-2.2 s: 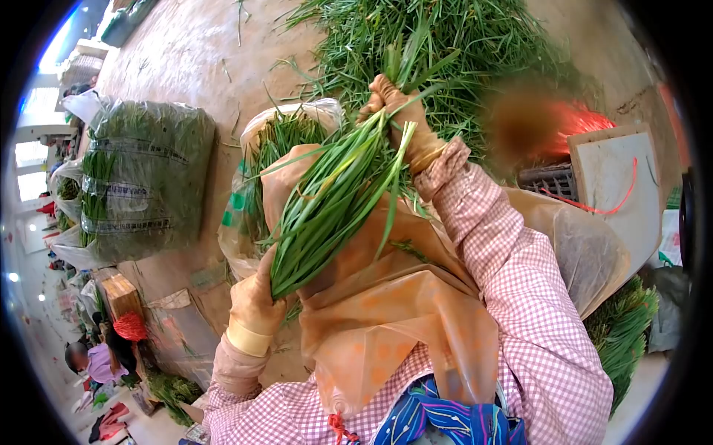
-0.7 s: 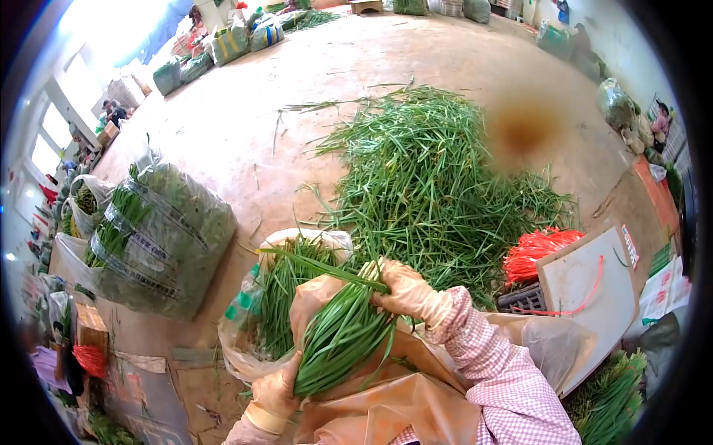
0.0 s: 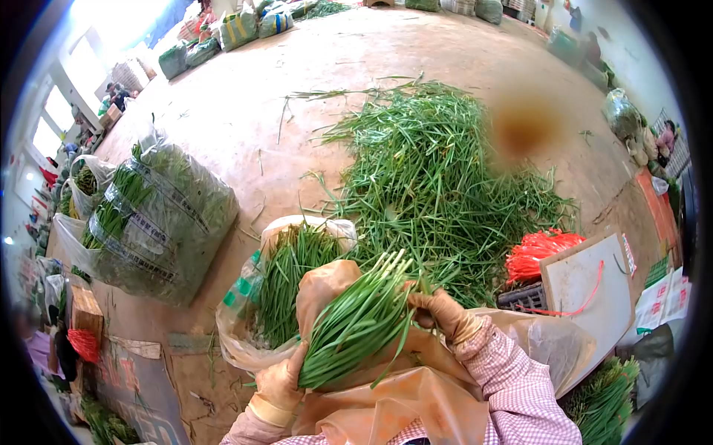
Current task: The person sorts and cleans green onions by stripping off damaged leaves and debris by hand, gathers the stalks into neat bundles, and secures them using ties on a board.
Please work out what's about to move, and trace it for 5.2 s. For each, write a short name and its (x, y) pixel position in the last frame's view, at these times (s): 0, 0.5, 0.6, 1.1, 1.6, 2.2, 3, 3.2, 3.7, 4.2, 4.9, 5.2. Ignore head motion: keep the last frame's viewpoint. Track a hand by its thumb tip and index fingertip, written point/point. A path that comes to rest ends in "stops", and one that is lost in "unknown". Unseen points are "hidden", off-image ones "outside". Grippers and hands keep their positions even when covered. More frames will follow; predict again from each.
bunch of green onions: (354, 323) (360, 332) (359, 340) (363, 341) (370, 333) (372, 326) (357, 328) (357, 329) (359, 327) (372, 335) (392, 366) (418, 349)
left hand: (309, 378)/(304, 341) (305, 379)/(306, 342) (301, 378)/(304, 342) (303, 369)/(313, 333) (318, 371)/(314, 338) (321, 370)/(314, 341) (321, 367)/(311, 338) (316, 372)/(305, 343) (315, 377)/(297, 350) (308, 392)/(314, 362) (373, 339)/(354, 266) (436, 361)/(443, 314)
right hand: (408, 300)/(402, 293) (387, 292)/(382, 259) (373, 305)/(377, 289) (390, 289)/(389, 291) (464, 274)/(470, 248) (434, 249)/(421, 252) (391, 325)/(396, 315) (387, 331)/(382, 324) (494, 259)/(489, 254) (429, 263)/(389, 268) (452, 284)/(434, 281) (479, 284)/(438, 270)

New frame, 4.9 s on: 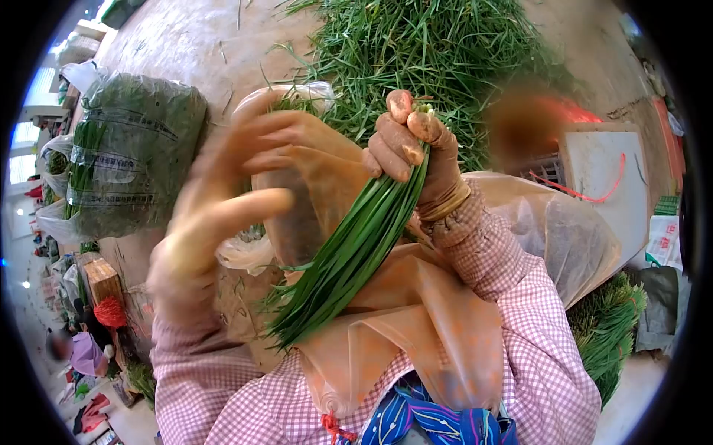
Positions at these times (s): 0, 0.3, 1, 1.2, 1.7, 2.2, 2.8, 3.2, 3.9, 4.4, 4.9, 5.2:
bunch of green onions: (359, 243) (393, 216) (384, 215) (383, 221) (378, 225) (376, 213) (392, 192) (504, 110) (443, 170) (400, 81) (465, 135) (649, 187)
left hand: (294, 197)/(276, 99) (418, 234)/(433, 166) (408, 234)/(376, 178) (404, 230)/(405, 186) (408, 228)/(392, 182) (398, 222)/(394, 170) (410, 209)/(415, 166) (351, 185)/(363, 165) (507, 157)/(501, 124) (418, 50)/(396, 30) (328, 23)/(314, 19) (369, 35)/(375, 32)
right hand: (437, 115)/(408, 110) (479, 115)/(416, 98) (405, 150)/(416, 112) (410, 142)/(411, 134) (402, 165)/(392, 154) (489, 114)/(484, 94) (470, 34)/(455, 36) (619, 54)/(612, 48) (465, 59)/(471, 59) (396, 134)/(421, 45) (462, 166)/(445, 111) (644, 196)/(656, 160)

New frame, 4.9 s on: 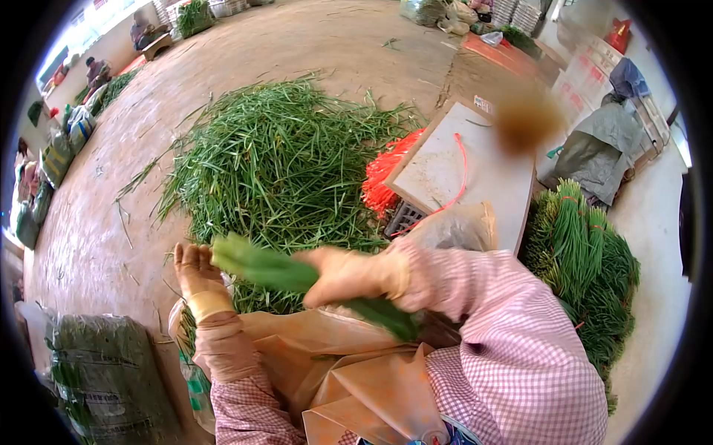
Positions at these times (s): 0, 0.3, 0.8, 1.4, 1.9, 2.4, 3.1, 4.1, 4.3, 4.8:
bunch of green onions: (306, 278) (482, 146) (479, 185) (475, 173) stops
bunch of green onions: hidden hidden hidden hidden hidden (205, 344) (202, 353) (206, 356) (205, 360) (209, 339)
left hand: (189, 245)/(180, 242) (216, 243)/(219, 235) (168, 284)/(169, 268) (210, 373)/(204, 373) (205, 333)/(188, 338) (207, 340)/(190, 336) (200, 355)/(186, 350) (221, 360)/(203, 353) (191, 368)/(185, 365) (212, 338)/(212, 329)
right hand: (310, 304)/(285, 271) (481, 160)/(468, 124) (471, 188)/(470, 151) (200, 350)/(199, 348) (243, 370)/(247, 371) (245, 369)/(247, 370) (187, 327)/(185, 316) (197, 348)/(197, 341) (199, 344)/(200, 334) (191, 332)/(189, 321)

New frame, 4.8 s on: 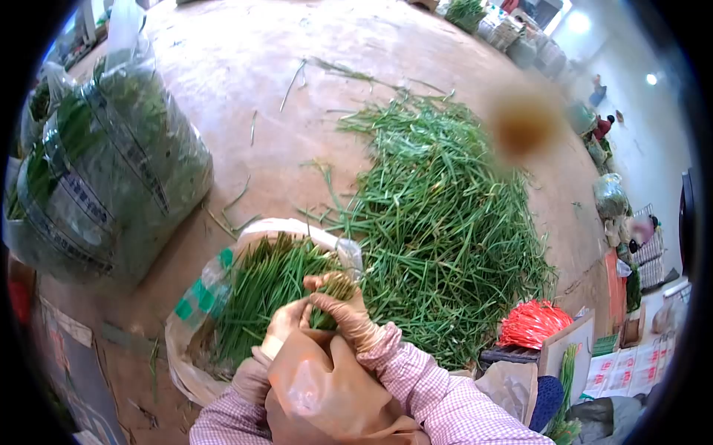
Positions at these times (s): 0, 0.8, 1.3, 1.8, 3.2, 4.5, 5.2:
bunch of green onions: (317, 315) (532, 317) (531, 385) (504, 378) (523, 357) (401, 432) (350, 392)
left hand: (314, 313)/(320, 301) (573, 285)/(511, 184) (573, 392)/(543, 364) (487, 395)/(496, 381) (515, 405)/(506, 418) outside/(347, 434) outside/(311, 444)
right hand: (314, 295)/(324, 283) (620, 290)/(618, 288) (592, 325)/(590, 320) (562, 322)/(557, 319) (557, 326)/(541, 311) (452, 419)/(462, 413) (479, 379)/(462, 340)

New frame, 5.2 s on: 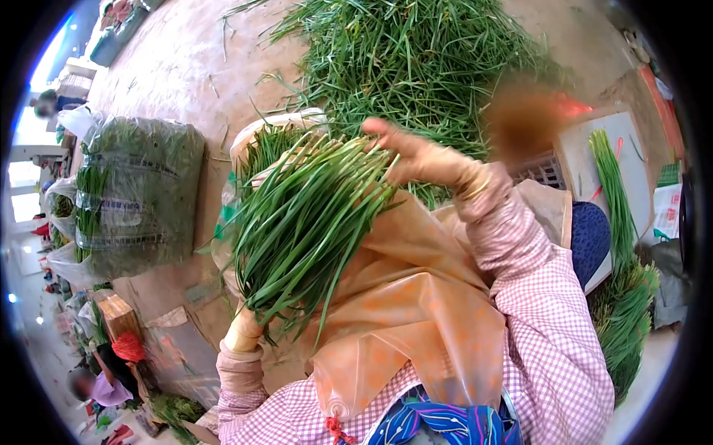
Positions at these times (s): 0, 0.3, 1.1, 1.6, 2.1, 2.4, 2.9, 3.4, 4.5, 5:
bunch of green onions: (310, 222) (312, 226) (315, 236) (313, 267) (336, 254) (322, 261) (339, 248) (337, 248) (332, 245) (337, 248)
left hand: (278, 297)/(284, 282) (281, 302)/(284, 284) (283, 306)/(271, 278) (288, 309)/(279, 260) (297, 315)/(281, 270) (299, 308)/(299, 277) (302, 310)/(291, 284) stops
right hand: (389, 160)/(374, 129) (391, 169)/(381, 170) (422, 121)/(428, 118) (330, 239)/(326, 213) (441, 77)/(433, 86) (365, 241)/(322, 188) (461, 98)/(466, 87) (412, 136)/(414, 140) (355, 201)/(357, 180) (457, 128)/(456, 123)

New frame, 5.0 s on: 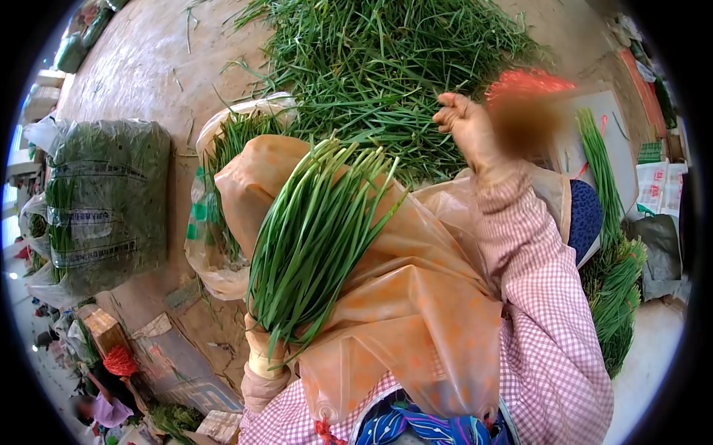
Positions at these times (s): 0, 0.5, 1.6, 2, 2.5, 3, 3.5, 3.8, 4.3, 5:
bunch of green onions: (315, 239) (312, 238) (316, 245) (320, 238) (347, 242) (346, 277) (377, 258) (377, 250) (375, 244) (368, 243)
left hand: (286, 312)/(269, 286) (289, 311)/(273, 284) (293, 313)/(271, 284) (291, 313)/(264, 283) (284, 327)/(293, 292) (206, 325)/(187, 219) (408, 279)/(411, 221) (402, 269)/(401, 221) (403, 263)/(400, 220) (399, 257)/(396, 210)
right hand: (437, 104)/(436, 99) (380, 150)/(383, 151) (320, 155)/(324, 146) (423, 170)/(411, 196) (418, 115)/(346, 125) (386, 167)/(351, 127) (426, 87)/(404, 71) (498, 46)/(484, 39) (379, 143)/(373, 138) (373, 183)/(371, 158)

